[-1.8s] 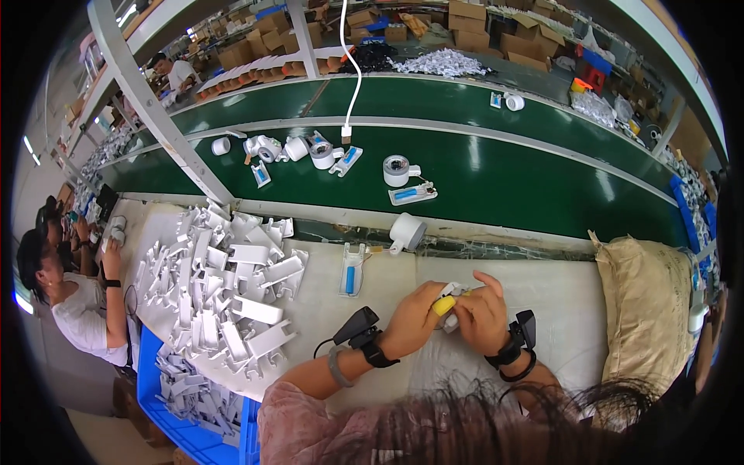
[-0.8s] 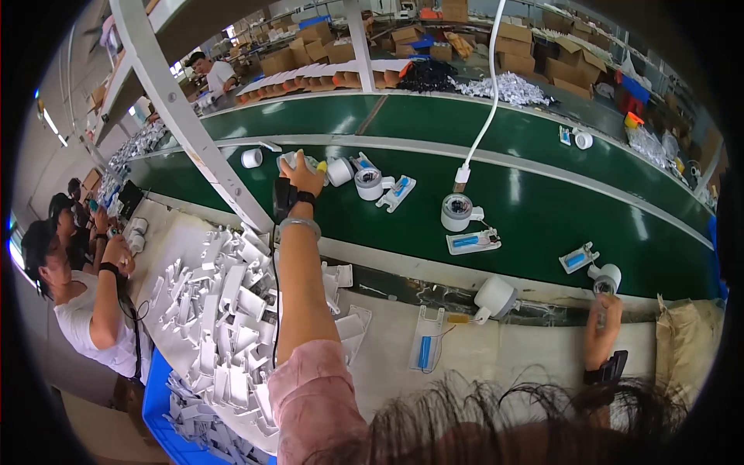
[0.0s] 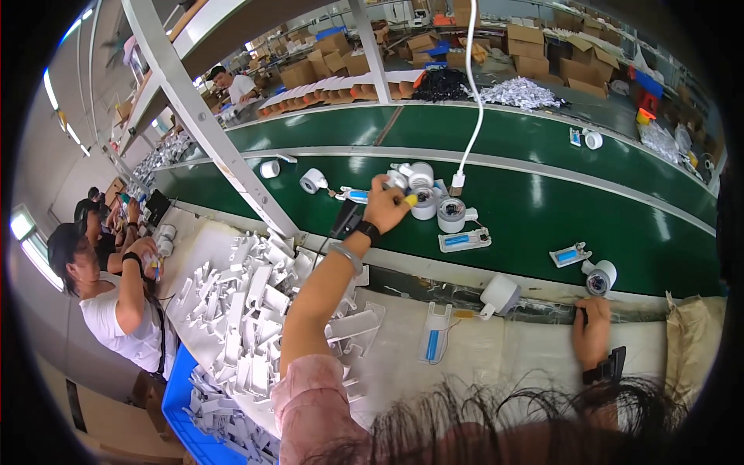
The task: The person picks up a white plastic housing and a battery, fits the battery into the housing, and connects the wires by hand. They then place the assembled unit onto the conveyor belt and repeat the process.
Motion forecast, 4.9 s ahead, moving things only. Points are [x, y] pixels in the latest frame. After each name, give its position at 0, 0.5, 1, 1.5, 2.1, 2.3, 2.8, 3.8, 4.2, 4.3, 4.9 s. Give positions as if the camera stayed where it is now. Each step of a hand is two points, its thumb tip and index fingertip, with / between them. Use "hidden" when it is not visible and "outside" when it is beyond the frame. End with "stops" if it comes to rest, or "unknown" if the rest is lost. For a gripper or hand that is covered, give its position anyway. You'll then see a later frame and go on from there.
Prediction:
white housing with wired battery holder: [452, 216] [452, 216] [452, 216] [452, 216] [452, 216] [452, 216] [446, 216] [585, 304] [563, 364] [571, 364] [564, 365]
white housing with wired battery holder: [314, 181] [314, 181] [346, 172] [467, 163] [609, 192] [554, 179] stops
white housing with wired battery holder: [423, 203] [634, 230] stops
white housing with wired battery holder: [396, 183] [503, 195] [503, 195] [524, 213] [663, 278] stops
white housing with wired battery holder: [420, 176] [626, 191] stops
left hand: [412, 202]/[403, 201] [442, 183]/[432, 170] [398, 184]/[388, 178] [522, 192]/[515, 188] [618, 210]/[613, 207] [473, 229]/[470, 216] [438, 246]/[428, 230] [553, 311]/[556, 301] [548, 347]/[550, 317] [547, 352]/[549, 328] [538, 322]/[542, 309]
right hand: [585, 313]/[584, 306] [581, 316]/[580, 310] [580, 314]/[576, 308] [572, 314]/[571, 308] [561, 313]/[560, 307] [559, 311]/[559, 306] [556, 307]/[555, 303] [580, 315]/[592, 286] [557, 335]/[555, 333] [560, 337]/[558, 334] [558, 345]/[563, 339]

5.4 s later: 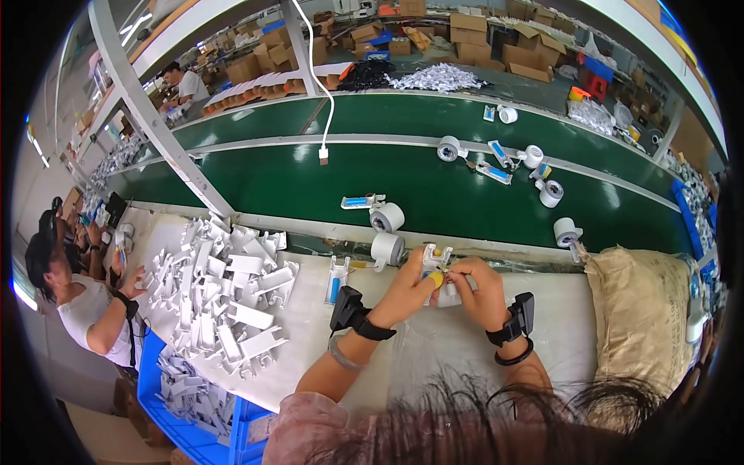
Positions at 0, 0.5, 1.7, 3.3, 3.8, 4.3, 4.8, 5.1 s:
white housing with wired battery holder: [446, 291] [450, 288] [450, 293] [449, 293] [392, 218] [323, 172] stops
white housing with wired battery holder: [450, 149] [450, 149] [450, 149] [450, 149] [450, 149] [450, 149] [376, 147] [427, 199]
left hand: [434, 275]/[438, 252] [442, 281]/[443, 260] [441, 281]/[444, 255] [444, 276]/[449, 265] [361, 194]/[367, 197] [407, 178]/[410, 174] [416, 171]/[416, 170] [416, 187]/[414, 180]
right hand: [451, 277]/[453, 270] [456, 279]/[455, 275] [458, 279]/[457, 273] [450, 283]/[454, 275] [495, 250]/[496, 248] [447, 278]/[449, 277] [450, 276]/[451, 274] [455, 263]/[470, 238]

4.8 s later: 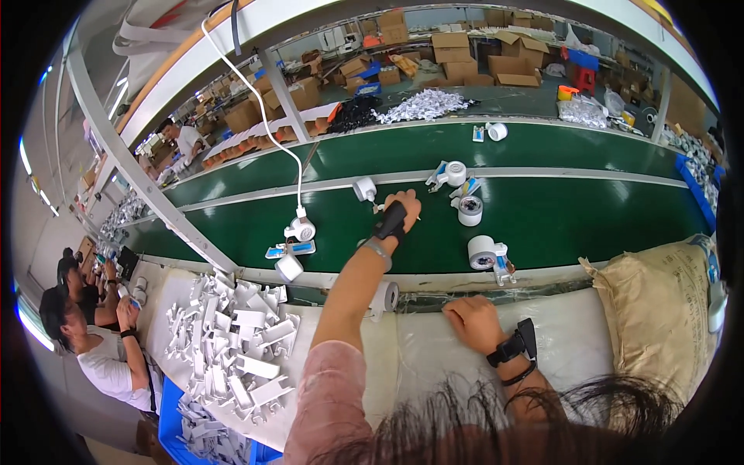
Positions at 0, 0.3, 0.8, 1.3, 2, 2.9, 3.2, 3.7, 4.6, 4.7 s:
white housing with wired battery holder: [366, 189] [418, 247] [449, 329] [429, 355] [412, 350] [408, 352] [403, 357] [405, 352] stops
left hand: [410, 209]/[410, 207] [403, 230]/[401, 222] [413, 340]/[419, 314] [439, 334]/[438, 308] [416, 309]/[426, 298] [432, 331]/[433, 307] [418, 319]/[427, 299] [428, 330]/[432, 305] stops
right hand: [450, 313]/[451, 311] [452, 301]/[463, 274] [447, 321]/[438, 313] [446, 316]/[449, 310] [445, 314]/[444, 308] [443, 325]/[440, 321] stops

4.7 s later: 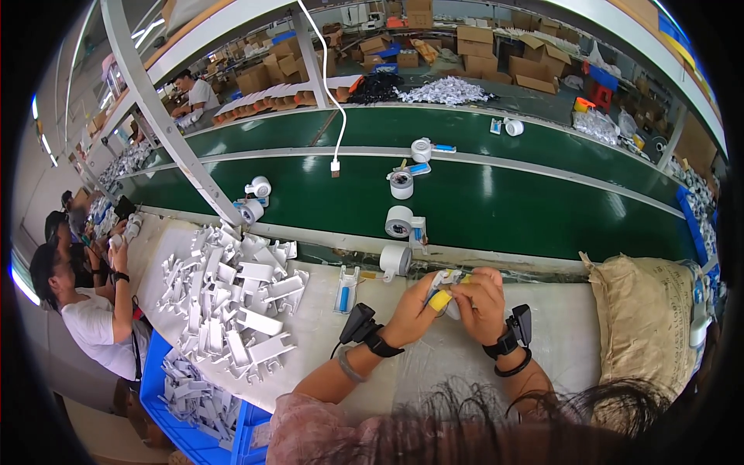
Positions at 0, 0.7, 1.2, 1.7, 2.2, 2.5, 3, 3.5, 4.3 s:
white housing with wired battery holder: [450, 301] [448, 299] [515, 227] [507, 200] stops
white housing with wired battery holder: [400, 222] [400, 222] [383, 217] [425, 237] [469, 299] [470, 312] [454, 284] [448, 290] [448, 292]
left hand: [444, 297]/[450, 276] [436, 290]/[442, 279] [378, 225]/[377, 198] [425, 256]/[411, 227] [438, 290]/[437, 247] [447, 302]/[451, 275] [439, 281]/[443, 269] [439, 284]/[444, 267] [443, 290]/[448, 270]
right hand: [454, 292]/[456, 290] [451, 291]/[451, 289] [508, 235]/[514, 220] [458, 262]/[444, 266] [468, 269]/[456, 279] [465, 287]/[458, 298] [467, 273]/[471, 268] [456, 286]/[456, 281] [456, 287]/[456, 283]

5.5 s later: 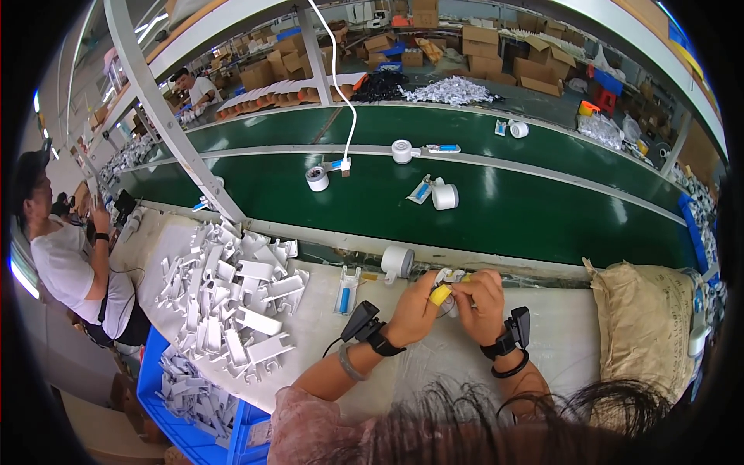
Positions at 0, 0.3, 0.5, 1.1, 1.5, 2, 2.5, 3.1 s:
white housing with wired battery holder: [319, 178] [319, 178] [319, 178] [319, 178] [319, 178] [297, 166] [346, 166] [526, 286]
white housing with wired battery holder: [448, 298] [445, 299] [448, 298] [445, 301] [477, 252] [488, 207] stops
left hand: [442, 294]/[447, 277] [441, 291]/[445, 274] [444, 293]/[449, 278] [441, 290]/[449, 280] [374, 219]/[364, 196] [310, 184]/[301, 165] [342, 181]/[338, 159] [463, 308]/[472, 268]
right hand: [456, 292]/[457, 288] [456, 290]/[457, 283] [457, 291]/[458, 286] [456, 294]/[456, 289] [502, 238]/[505, 236] [479, 267]/[480, 251] [464, 270]/[463, 265] [479, 253]/[467, 265]

